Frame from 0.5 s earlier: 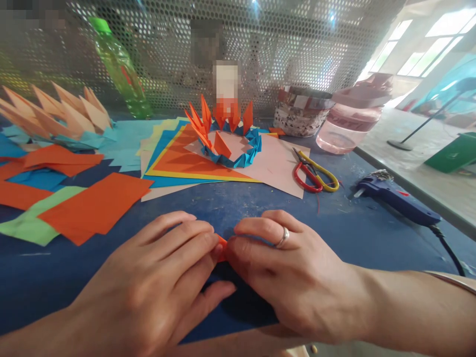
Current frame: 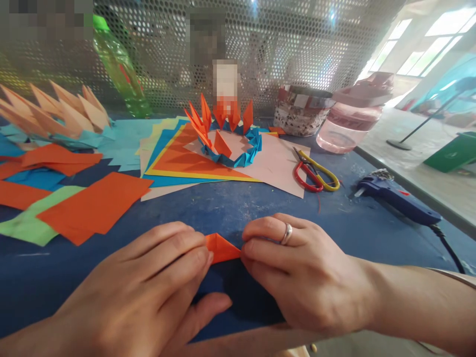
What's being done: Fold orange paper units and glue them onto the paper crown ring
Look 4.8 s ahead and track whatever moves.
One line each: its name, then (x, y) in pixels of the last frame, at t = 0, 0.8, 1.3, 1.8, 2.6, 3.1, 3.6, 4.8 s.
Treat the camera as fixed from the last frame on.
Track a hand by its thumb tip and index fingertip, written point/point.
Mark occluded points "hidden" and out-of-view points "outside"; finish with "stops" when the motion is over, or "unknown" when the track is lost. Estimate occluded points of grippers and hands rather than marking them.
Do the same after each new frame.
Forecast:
folded orange paper unit: (220, 249) (209, 250) (205, 252) (210, 245) (210, 216) (216, 192) (210, 185) (152, 166)
blue hot glue gun: (397, 198) (397, 198) (397, 198) (397, 198) (397, 198) (397, 198) (397, 198) (389, 185)
left hand: (219, 281)/(219, 269) (190, 223)/(199, 215) (194, 259)/(204, 228) (188, 237)/(203, 238) (206, 221)/(217, 204) (224, 191)/(228, 201) (219, 186)/(219, 194) (164, 162)/(163, 162)
right hand: (254, 270)/(261, 283) (262, 267)/(252, 277) (260, 264)/(251, 278) (253, 260)/(242, 267) (234, 236)/(236, 251) (233, 216)/(230, 230) (253, 199)/(243, 200) (388, 194)/(387, 194)

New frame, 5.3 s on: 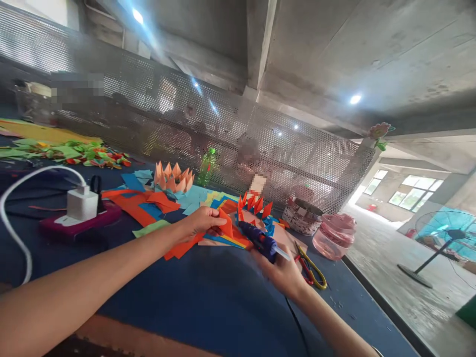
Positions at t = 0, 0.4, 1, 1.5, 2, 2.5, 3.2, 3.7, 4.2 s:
blue hot glue gun: (259, 240) (257, 246) (254, 255) (254, 257) (253, 256) (254, 258) (254, 258) (270, 269) (371, 299)

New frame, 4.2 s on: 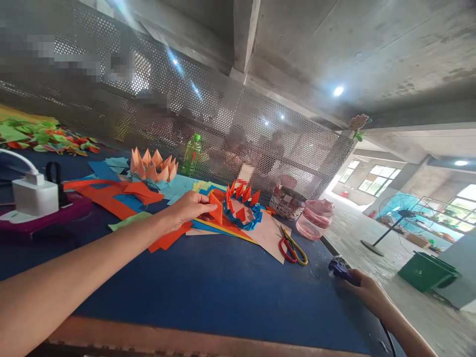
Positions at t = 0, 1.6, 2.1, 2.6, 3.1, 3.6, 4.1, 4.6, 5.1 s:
folded orange paper unit: (216, 208) (235, 210) (244, 234) (240, 248) (241, 253) (243, 253) (242, 255) stops
blue hot glue gun: (343, 270) (351, 282) stops
blue and orange paper crown ring: (242, 207) (227, 226) (247, 223) (250, 225) stops
left hand: (222, 208)/(219, 212) (239, 210)/(238, 215) (243, 233)/(229, 244) (243, 247)/(236, 259) (242, 251)/(236, 264) (242, 252)/(233, 263) (242, 256)/(224, 248) (237, 259)/(225, 267) (245, 259)/(238, 266)
right hand: (335, 274)/(338, 278) (228, 263)/(228, 265) (243, 273)/(235, 275) (247, 274)/(244, 283) (241, 275)/(245, 280) (240, 273)/(244, 277) (238, 269)/(245, 275) (238, 269)/(246, 276) (236, 270)/(242, 278)

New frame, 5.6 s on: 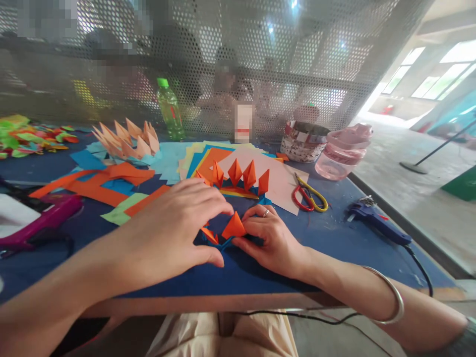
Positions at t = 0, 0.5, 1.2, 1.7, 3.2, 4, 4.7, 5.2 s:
folded orange paper unit: (234, 227) (237, 218) (250, 194) (245, 202) (246, 206) (229, 189) (210, 173) hidden
blue and orange paper crown ring: (231, 203) (226, 233) (251, 212) (247, 219) (239, 222) (244, 203) (236, 190) (231, 194)
left hand: (219, 256)/(228, 217) (238, 240)/(235, 207) (236, 216)/(238, 202) (243, 215)/(240, 214) (243, 219)/(234, 228) (216, 201)/(223, 202) (215, 191)/(217, 183) (197, 181)/(199, 177)
right hand: (233, 240)/(242, 245) (236, 234)/(246, 241) (246, 210)/(249, 215) (243, 217)/(244, 222) (242, 222)/(240, 221) (260, 197)/(252, 193) (260, 201)/(253, 192) (258, 203)/(253, 196)

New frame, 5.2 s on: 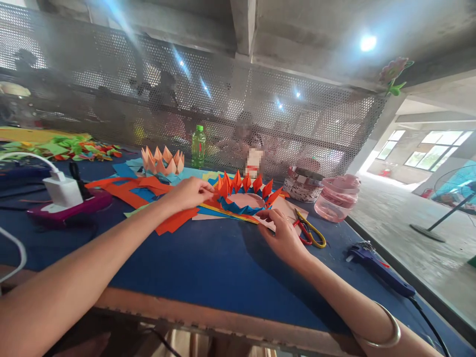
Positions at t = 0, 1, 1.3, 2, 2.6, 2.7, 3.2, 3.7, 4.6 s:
orange paper sheet: (178, 217) (183, 215) (201, 211) (239, 234) (240, 226) (241, 223) (241, 213) (249, 214) (247, 217)
left hand: (212, 197)/(214, 195) (186, 196)/(180, 197) (203, 192)/(197, 194) (237, 208)/(231, 214) (240, 220)/(240, 216) (240, 216)/(240, 211) (238, 213)/(241, 205) (238, 202)/(245, 208) (246, 220)/(245, 214)
right hand: (261, 225)/(257, 218) (259, 230)/(252, 224) (257, 223)/(252, 226) (248, 233)/(243, 233) (248, 229)/(247, 221) (251, 226)/(250, 217) (263, 235)/(259, 199) (259, 218)/(264, 225) (259, 215)/(256, 216)

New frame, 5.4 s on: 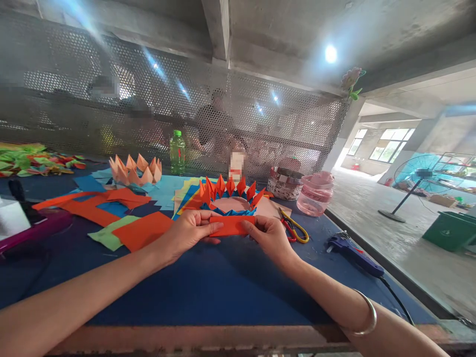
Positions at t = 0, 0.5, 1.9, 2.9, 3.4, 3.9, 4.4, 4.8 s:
left hand: (231, 227)/(229, 222) (232, 231)/(228, 225) (232, 240)/(227, 233) (228, 232)/(223, 223) (231, 240)/(227, 231) (230, 236)/(224, 227) (224, 231)/(216, 223) (224, 232)/(218, 223)
right hand: (241, 220)/(243, 235) (243, 224)/(248, 237) (232, 241)/(228, 234) (239, 225)/(240, 225) (232, 239)/(230, 239) (235, 235)/(234, 237) (236, 232)/(235, 235) (238, 231)/(239, 237)

